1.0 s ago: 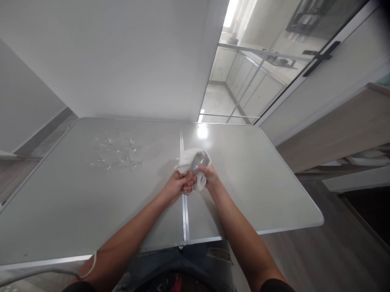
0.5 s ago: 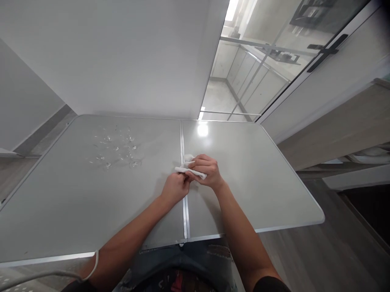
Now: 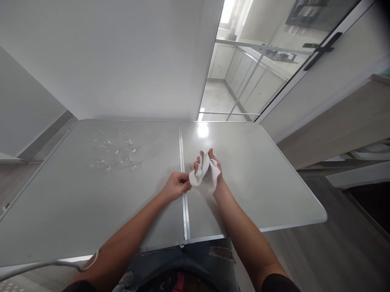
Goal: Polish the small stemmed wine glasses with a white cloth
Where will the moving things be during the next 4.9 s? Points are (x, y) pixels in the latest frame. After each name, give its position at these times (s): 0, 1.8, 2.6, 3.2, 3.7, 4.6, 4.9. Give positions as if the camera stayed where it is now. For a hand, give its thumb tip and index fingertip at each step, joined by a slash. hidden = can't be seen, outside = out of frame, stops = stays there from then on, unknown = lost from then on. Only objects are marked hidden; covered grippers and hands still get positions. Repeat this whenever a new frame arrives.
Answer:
white cloth: (205, 172) (176, 179) (177, 174) (176, 174) (206, 152) (195, 156) (190, 159)
small stemmed wine glass: (197, 174) (174, 163) (171, 160) (168, 160) (165, 157) (173, 157) (172, 157)
left hand: (195, 181)/(190, 188) (166, 156)/(179, 157) (168, 156)/(173, 154) (167, 156)/(172, 154) (160, 154)/(162, 151) (174, 162)/(164, 153) (174, 161)/(163, 152)
right hand: (210, 148)/(197, 158) (175, 171)/(176, 178) (175, 171)/(177, 172) (174, 172)/(176, 172) (206, 149)/(202, 152) (189, 157)/(191, 153) (187, 158)/(190, 156)

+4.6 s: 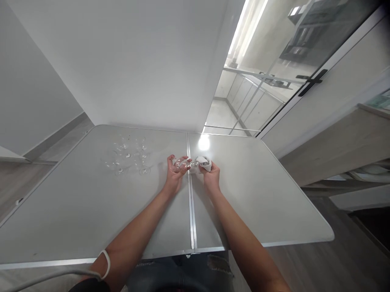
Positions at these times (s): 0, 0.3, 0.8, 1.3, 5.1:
small stemmed wine glass: (184, 164) (183, 164) (183, 164) (183, 163) (218, 147)
small stemmed wine glass: (144, 165) (144, 165) (144, 165) (144, 165) (185, 170)
left hand: (187, 167)/(176, 159) (187, 167)/(176, 158) (186, 166)/(176, 158) (185, 165)/(176, 158) (194, 171)/(190, 167)

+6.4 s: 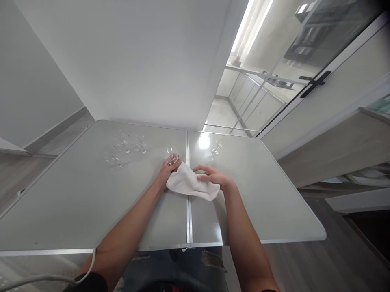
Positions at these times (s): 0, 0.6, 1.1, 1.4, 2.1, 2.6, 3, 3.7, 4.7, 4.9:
white cloth: (191, 182) (212, 157) (197, 166) (199, 172) (197, 168) (202, 165) (198, 169) stops
small stemmed wine glass: (172, 157) (192, 165) (192, 168) stops
left hand: (181, 161)/(178, 159) (190, 173)/(187, 159) (191, 177)/(188, 165) (189, 177)/(191, 170) (191, 174)/(190, 169) stops
right hand: (198, 177)/(197, 176) (205, 164)/(206, 161) (199, 167)/(197, 157) (206, 170)/(195, 155) (201, 163)/(196, 153) (205, 160)/(202, 153) (203, 162)/(197, 157) (203, 162)/(199, 160) (205, 159)/(201, 156) (202, 162)/(197, 159)

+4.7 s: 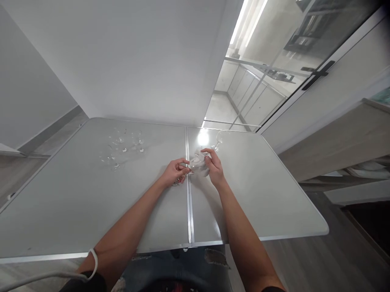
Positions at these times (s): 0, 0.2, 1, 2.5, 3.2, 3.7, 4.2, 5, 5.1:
white cloth: (200, 162) (198, 165) (201, 164) (190, 158) (192, 157) (187, 163) (196, 156) (191, 162) (194, 165)
small stemmed wine glass: (195, 164) (194, 166) (196, 164) (192, 165) (196, 163) (198, 168) (200, 164) (194, 171) (195, 172)
left hand: (191, 169)/(189, 165) (192, 170)/(190, 167) (191, 170)/(191, 164) (187, 169)/(194, 170) (191, 171)/(187, 178) (189, 177)/(188, 183) (193, 175)/(191, 179) (193, 177)/(192, 176) (194, 179)/(192, 179)
right hand: (205, 156)/(201, 154) (202, 159)/(196, 156) (207, 157)/(202, 154) (204, 163)/(194, 160) (193, 167)/(192, 161) (197, 176)/(191, 165) (195, 170)/(196, 161) (195, 166)/(201, 170) (201, 162)/(206, 169)

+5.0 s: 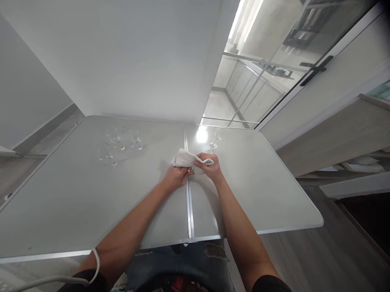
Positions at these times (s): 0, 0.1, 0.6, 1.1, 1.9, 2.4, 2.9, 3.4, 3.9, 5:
white cloth: (190, 160) (193, 162) (192, 157) (178, 154) (182, 171) (186, 170) (187, 164) (185, 174) (190, 174) (195, 159)
small stemmed wine glass: (193, 168) (194, 170) (192, 158) (186, 155) (179, 155) stops
left hand: (193, 174)/(191, 173) (194, 176)/(191, 176) (192, 164)/(185, 158) (183, 158)/(182, 154) (182, 158)/(178, 147) (180, 159)/(181, 150) (184, 159)/(181, 149) (181, 158)/(180, 149) (180, 160)/(181, 150) (185, 164)/(175, 151)
right hand: (195, 163)/(200, 167) (200, 159)/(205, 166) (207, 150)/(192, 151) (183, 162)/(182, 159) (182, 168)/(180, 161) (189, 164)/(185, 167) (185, 166)/(184, 158) (185, 169)/(184, 168) (191, 164)/(189, 167) (192, 157)/(194, 156)

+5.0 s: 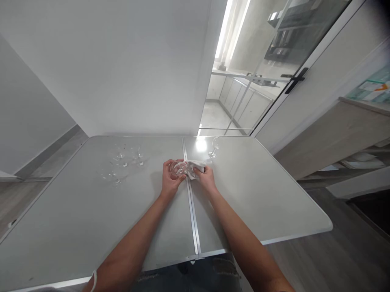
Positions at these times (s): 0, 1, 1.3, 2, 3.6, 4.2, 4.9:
white cloth: (196, 170) (198, 172) (190, 171) (207, 166) (236, 155) (238, 160) (114, 178)
small stemmed wine glass: (180, 170) (180, 169) (180, 170) (179, 167) (231, 150) stops
left hand: (186, 176)/(175, 164) (186, 175)/(175, 164) (184, 175)/(176, 162) (180, 171)/(174, 160) (185, 169)/(191, 180) (185, 170)/(190, 180) (161, 166)/(162, 178)
right hand: (193, 168)/(194, 166) (194, 168)/(198, 170) (189, 174)/(186, 161) (204, 167)/(201, 164) (229, 151)/(231, 153) (232, 156)/(233, 155) (116, 181)/(110, 170)

